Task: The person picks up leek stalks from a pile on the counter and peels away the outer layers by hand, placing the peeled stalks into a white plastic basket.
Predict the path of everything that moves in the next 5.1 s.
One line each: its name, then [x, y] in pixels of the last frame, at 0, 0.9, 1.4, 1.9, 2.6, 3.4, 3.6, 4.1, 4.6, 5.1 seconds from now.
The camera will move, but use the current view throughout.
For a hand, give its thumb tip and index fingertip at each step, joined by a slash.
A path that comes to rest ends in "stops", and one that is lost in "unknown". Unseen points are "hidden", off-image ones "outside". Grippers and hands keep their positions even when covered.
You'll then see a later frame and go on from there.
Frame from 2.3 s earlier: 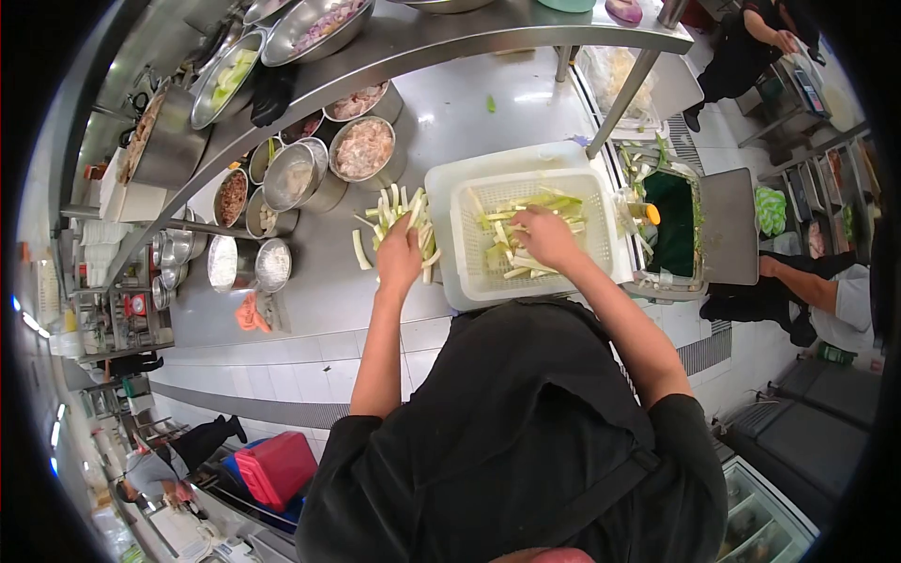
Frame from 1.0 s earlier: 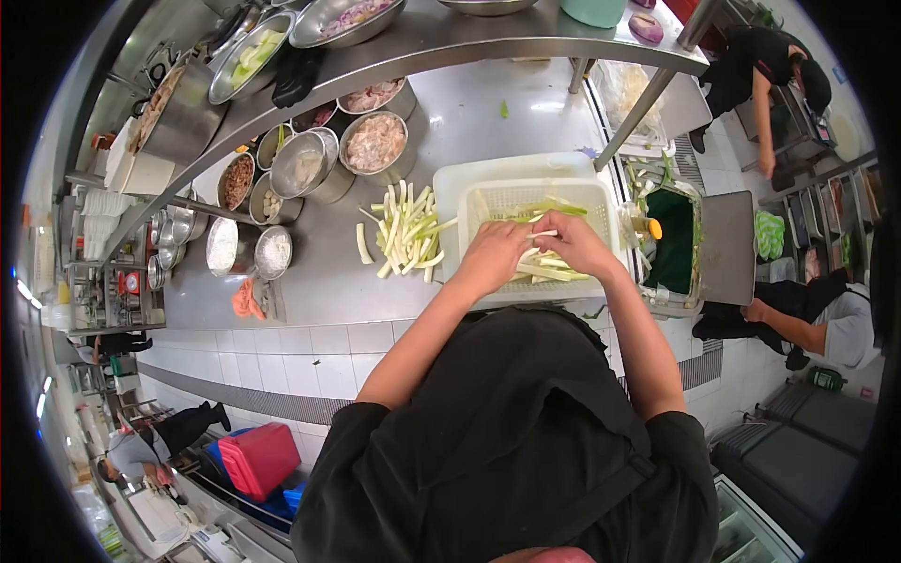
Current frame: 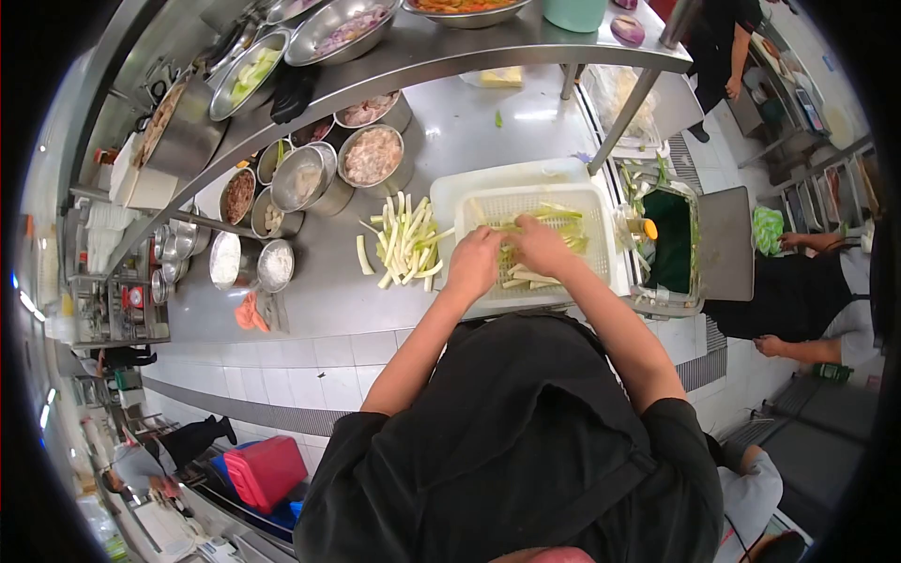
pale green leek stalk: hidden hidden [534, 234] [520, 224] [410, 211] hidden hidden hidden hidden hidden
short green leek stalk: hidden hidden hidden hidden hidden [472, 221] [488, 227] [427, 211] hidden hidden
left hand: [494, 247]/[502, 234] [509, 250]/[509, 246] [523, 236]/[529, 234] [500, 223]/[505, 221] [416, 222]/[414, 213] [471, 234]/[470, 212] [495, 243]/[488, 220] [436, 223]/[432, 208] [492, 246]/[495, 224] [516, 266]/[517, 260]
right hand: [520, 247]/[513, 237] [621, 234]/[622, 211] [549, 234]/[554, 231] [543, 248]/[548, 239] [599, 242]/[593, 237] [571, 244]/[567, 237] [543, 253]/[545, 245] [586, 238]/[576, 230] [545, 236]/[546, 233] [534, 251]/[534, 243]

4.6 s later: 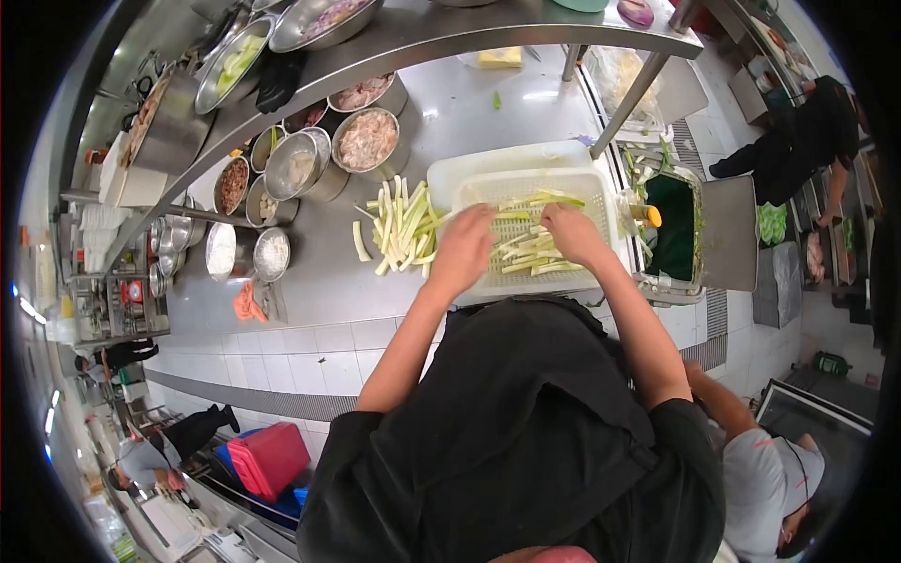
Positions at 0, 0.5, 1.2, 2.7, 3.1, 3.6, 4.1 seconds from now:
pale leek stalk: hidden hidden [502, 208] [476, 217] hidden hidden hidden
thin white leek stalk: hidden hidden hidden hidden hidden [495, 219] [514, 219]
left hand: [491, 233]/[494, 210] [516, 252]/[517, 246] [485, 224]/[484, 204] [466, 231]/[468, 231] [420, 232]/[412, 208] [493, 229]/[494, 208] [514, 226]/[515, 225]
right hand: [546, 221]/[547, 219] [535, 237]/[534, 228] [534, 221]/[538, 218] [565, 202]/[563, 192] [485, 215]/[487, 194] [497, 206]/[497, 201] [516, 200]/[521, 204]

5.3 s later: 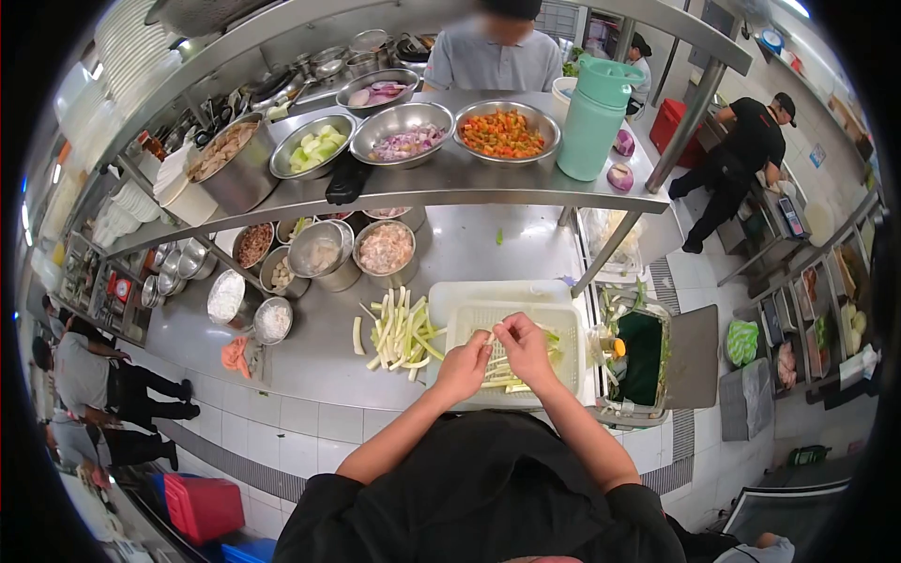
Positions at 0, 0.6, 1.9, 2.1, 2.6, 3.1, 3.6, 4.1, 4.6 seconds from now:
thin white leek stalk: [491, 339] [495, 350] [395, 302] hidden hidden hidden hidden hidden hidden
pale leek stalk: hidden hidden hidden hidden hidden [515, 341] [505, 343] [480, 316] [502, 322]
pale leek stalk: hidden hidden hidden hidden hidden hidden hidden [469, 327] [495, 326]
left hand: [490, 344]/[488, 335] [495, 346]/[499, 336] [396, 305]/[400, 309] [412, 316]/[404, 299] [493, 352]/[496, 339] [495, 329]/[494, 321] [506, 351]/[506, 337] [473, 310]/[487, 321] [497, 310]/[509, 314]
right hand: [495, 324]/[500, 328] [498, 324]/[503, 326] [606, 359]/[607, 348] [565, 341]/[561, 336] [515, 347]/[516, 341] [526, 344]/[530, 341] [516, 342]/[506, 332] [530, 341]/[522, 326] [528, 345]/[537, 316]

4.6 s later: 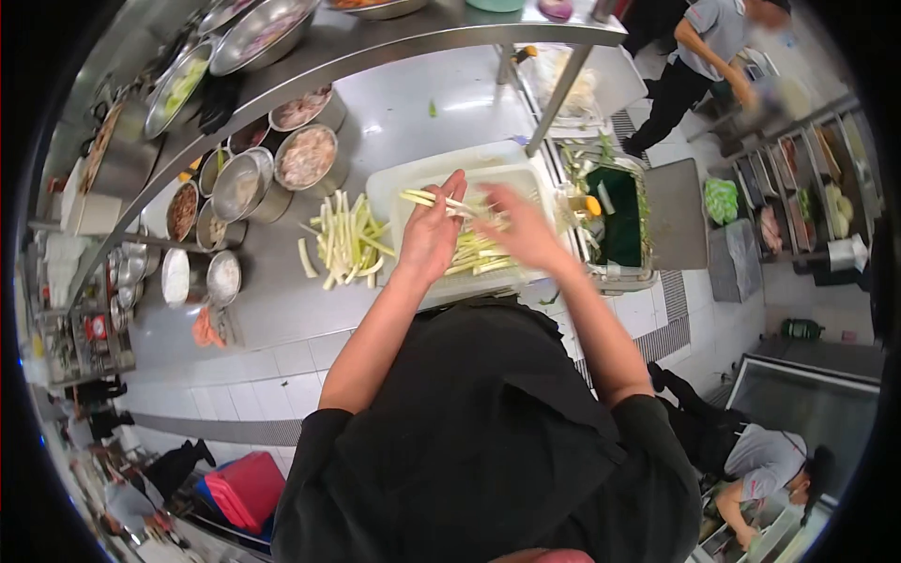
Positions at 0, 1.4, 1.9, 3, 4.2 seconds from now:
yellow-green leek stalk: hidden [460, 218] [467, 194] hidden hidden
thick white leek stalk: hidden hidden hidden [461, 216] [424, 203]
left hand: [432, 186]/[448, 188] [458, 208]/[463, 219] [450, 204]/[453, 187] [455, 221]/[451, 212] [419, 196]/[421, 189]
right hand: [479, 219]/[484, 183] [475, 190]/[471, 195] [479, 181]/[473, 167] [477, 217]/[476, 205] [440, 203]/[439, 203]

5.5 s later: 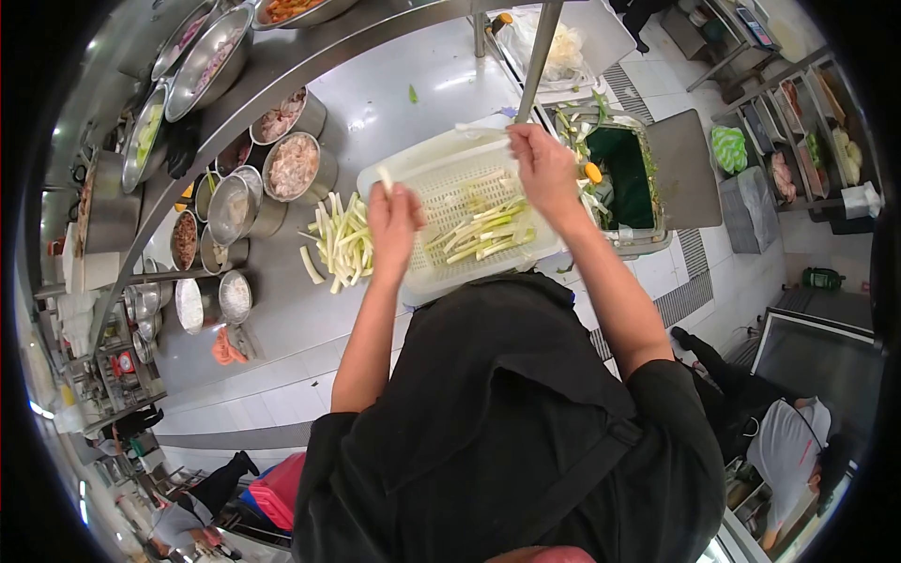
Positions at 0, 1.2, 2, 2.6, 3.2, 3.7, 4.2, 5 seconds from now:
pale green leek stalk: hidden [492, 207] [376, 232] hidden hidden hidden hidden hidden
thin white leek stalk: hidden hidden hidden [455, 183] [430, 189] [390, 200] hidden hidden
left hand: [401, 184]/[407, 186] [477, 229]/[476, 220] [382, 226]/[377, 209] [444, 178]/[459, 178] [444, 181]/[470, 183] [396, 220]/[376, 184] [433, 223]/[429, 200] [382, 194]/[376, 180]
right hand: [514, 136]/[514, 129] [512, 218]/[507, 202] [506, 246]/[515, 239] [477, 193]/[483, 194] [464, 201]/[454, 175] [512, 179]/[501, 171] [492, 208]/[492, 203] [470, 205]/[468, 201]

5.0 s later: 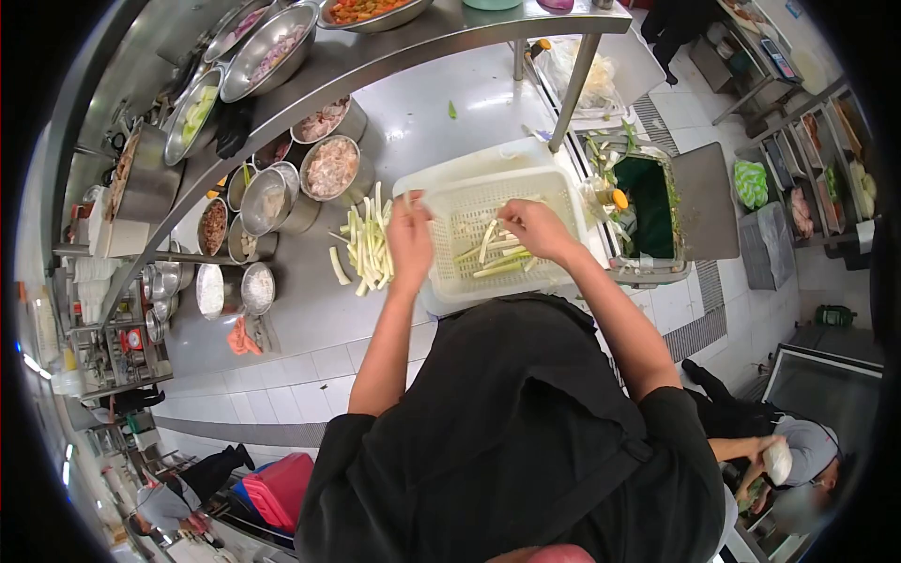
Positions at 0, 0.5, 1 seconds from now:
curved pale leek stalk: [487, 239] [478, 216] [355, 223]
left hand: [421, 201]/[416, 187] [475, 227]/[473, 209] [370, 228]/[369, 226]
right hand: [504, 220]/[502, 216] [488, 219]/[491, 214] [523, 251]/[525, 246]

